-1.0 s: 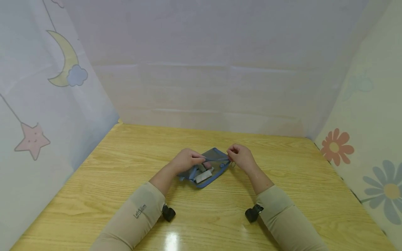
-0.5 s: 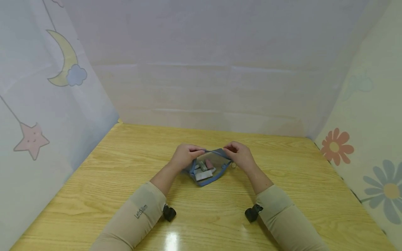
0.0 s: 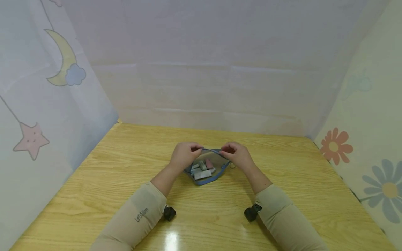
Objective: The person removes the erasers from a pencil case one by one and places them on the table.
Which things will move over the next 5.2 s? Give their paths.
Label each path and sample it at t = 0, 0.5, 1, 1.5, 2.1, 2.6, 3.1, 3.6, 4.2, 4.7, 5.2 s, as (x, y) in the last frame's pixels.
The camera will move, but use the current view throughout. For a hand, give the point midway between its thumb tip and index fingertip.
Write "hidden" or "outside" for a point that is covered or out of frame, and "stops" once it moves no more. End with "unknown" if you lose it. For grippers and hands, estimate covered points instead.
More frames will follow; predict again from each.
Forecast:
white rectangular eraser: (203, 174) (203, 174) (203, 174) (203, 174) (203, 174) (203, 174) (207, 173) (208, 173) (208, 171) (207, 170) (208, 167)
right hand: (224, 152) (225, 151) (224, 154) (219, 160) (214, 168) (214, 171) (213, 172) (215, 172) (214, 172) (214, 170) (215, 168)

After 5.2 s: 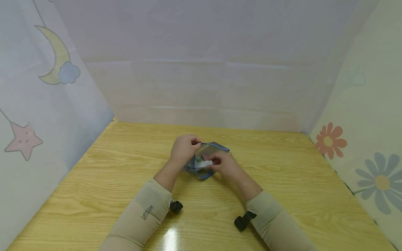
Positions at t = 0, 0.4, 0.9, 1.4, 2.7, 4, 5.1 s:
white rectangular eraser: (204, 164) (208, 161) (218, 154) (231, 149) (244, 153) (242, 160) (243, 161)
right hand: (212, 165) (217, 162) (228, 155) (239, 151) (253, 154) (252, 161) (240, 154)

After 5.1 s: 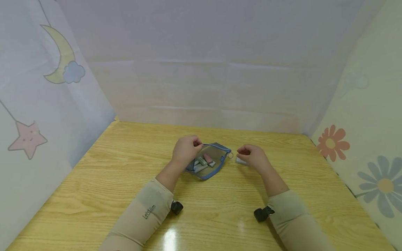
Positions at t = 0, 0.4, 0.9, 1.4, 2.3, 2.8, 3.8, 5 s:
small pale green eraser: (202, 161) (202, 161) (202, 161) (202, 161) (202, 161) (204, 162) (205, 164) (214, 156)
right hand: (242, 155) (234, 157) (222, 160) (215, 161) (211, 161) (209, 163) (210, 164) (221, 157)

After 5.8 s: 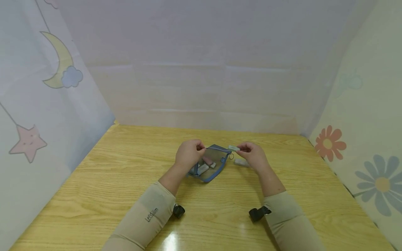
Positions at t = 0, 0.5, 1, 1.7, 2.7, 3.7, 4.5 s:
small pale green eraser: (234, 149) (241, 150) (244, 153) (245, 157) stops
right hand: (241, 150) (248, 152) (252, 155) (253, 158) (253, 158) (249, 152) (231, 153)

